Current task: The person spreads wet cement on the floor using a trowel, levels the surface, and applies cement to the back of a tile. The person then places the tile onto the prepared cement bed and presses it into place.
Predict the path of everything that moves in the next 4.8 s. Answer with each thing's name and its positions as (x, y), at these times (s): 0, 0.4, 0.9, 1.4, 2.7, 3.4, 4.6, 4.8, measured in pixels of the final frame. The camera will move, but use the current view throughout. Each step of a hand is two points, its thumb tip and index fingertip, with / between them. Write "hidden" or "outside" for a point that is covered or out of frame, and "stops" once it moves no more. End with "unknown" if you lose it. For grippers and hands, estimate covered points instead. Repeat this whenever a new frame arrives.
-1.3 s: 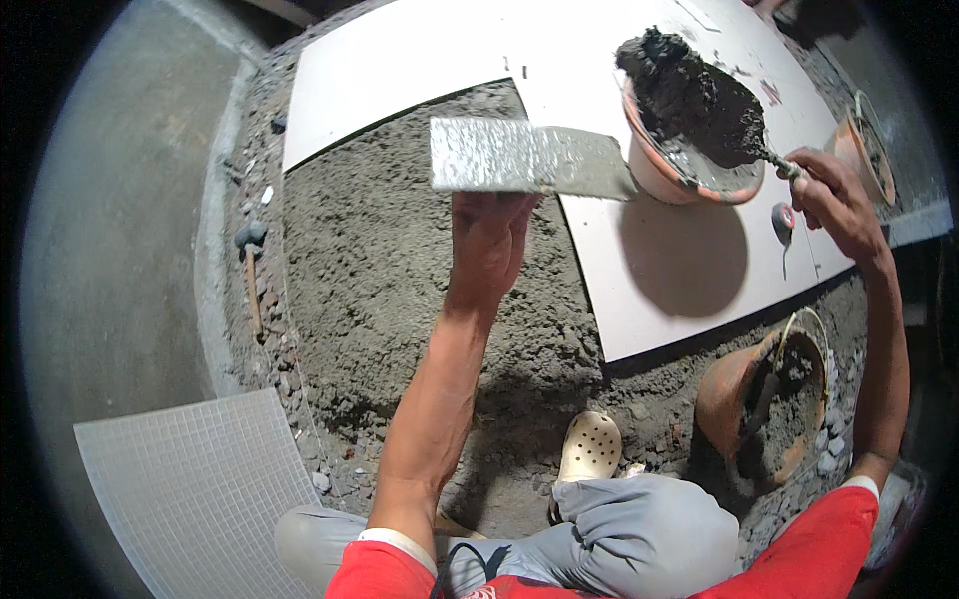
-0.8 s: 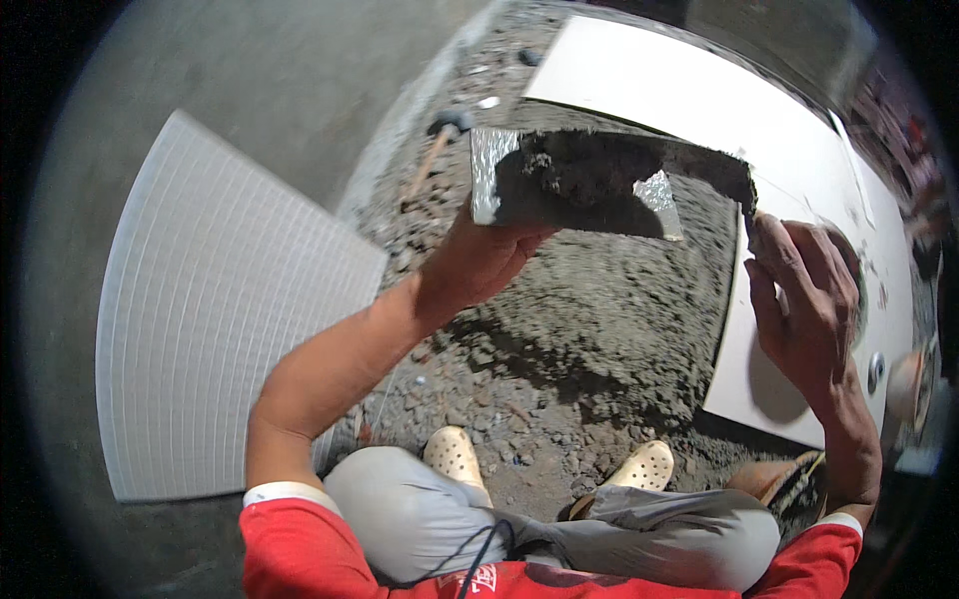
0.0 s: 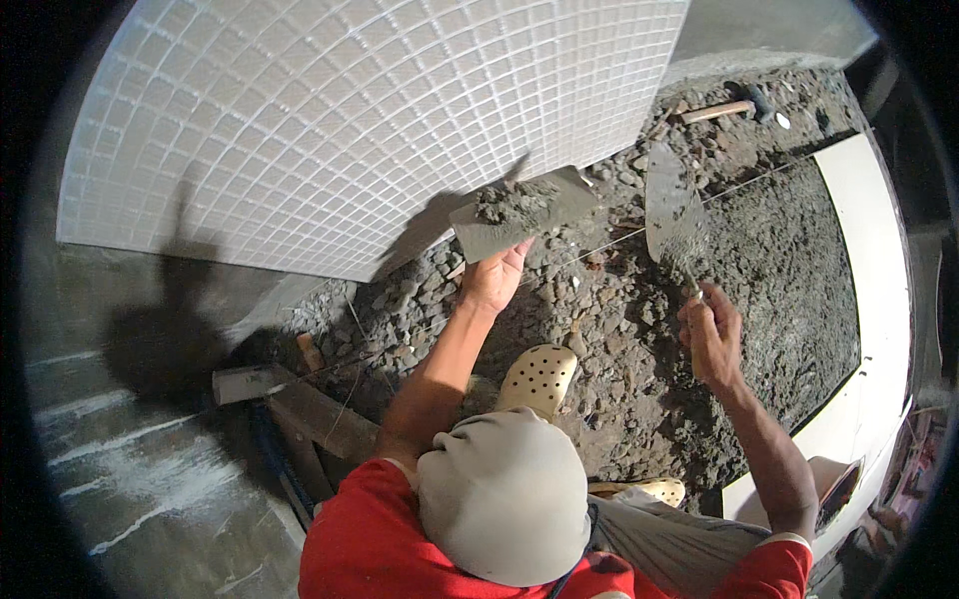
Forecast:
rectangular plastering trowel: (521, 214) (492, 198) (462, 119) outside (399, 245) (172, 171) (199, 126) (73, 213)
pointed masonry trowel: (679, 240) (662, 242) (665, 248) (662, 218) (583, 245) (592, 231) (586, 218) (586, 221)
left hand: (513, 232)/(501, 204) (489, 209)/(490, 197) (456, 129)/(450, 115) outside/(361, 12) (396, 255)/(396, 246) (231, 199)/(217, 191) (163, 160)/(176, 140) (91, 214)/(95, 160)
right hand: (698, 301)/(689, 296) (676, 302)/(665, 302) (678, 305)/(668, 312) (677, 280)/(665, 285) (612, 303)/(610, 288) (617, 288)/(613, 285) (611, 283)/(602, 271) (611, 282)/(600, 274)

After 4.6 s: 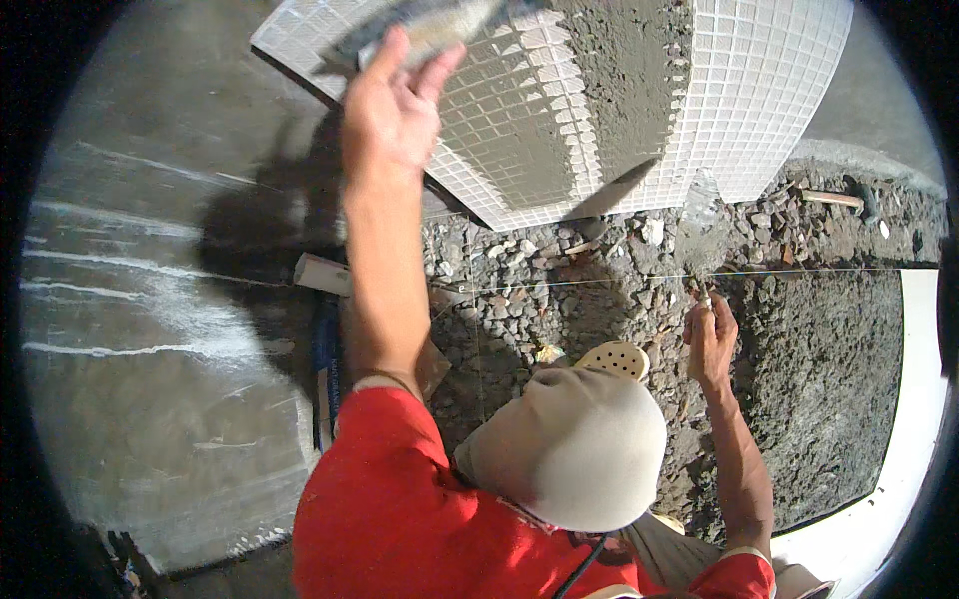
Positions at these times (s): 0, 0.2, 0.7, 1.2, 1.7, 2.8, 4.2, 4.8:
rectangular plastering trowel: (432, 24) (295, 22) (528, 230) (525, 214) (440, 125) (431, 77) (616, 42) (474, 7)
pointed masonry trowel: (701, 244) (701, 246) (702, 249) (710, 240) (723, 235) (722, 227) (748, 229) (747, 224)
left hand: (393, 32)/(401, 26) (326, 28)/outside (511, 240)/(516, 228) (515, 220)/(515, 214) (414, 144)/(428, 132) (395, 97)/(407, 89) (618, 39)/(570, 26) outside/(448, 5)
right hand: (704, 307)/(699, 297) (705, 305)/(697, 298) (705, 307)/(696, 307) (714, 303)/(704, 302) (722, 299)/(712, 296) (722, 293)/(713, 286) (740, 288)/(731, 292) (740, 286)/(728, 287)

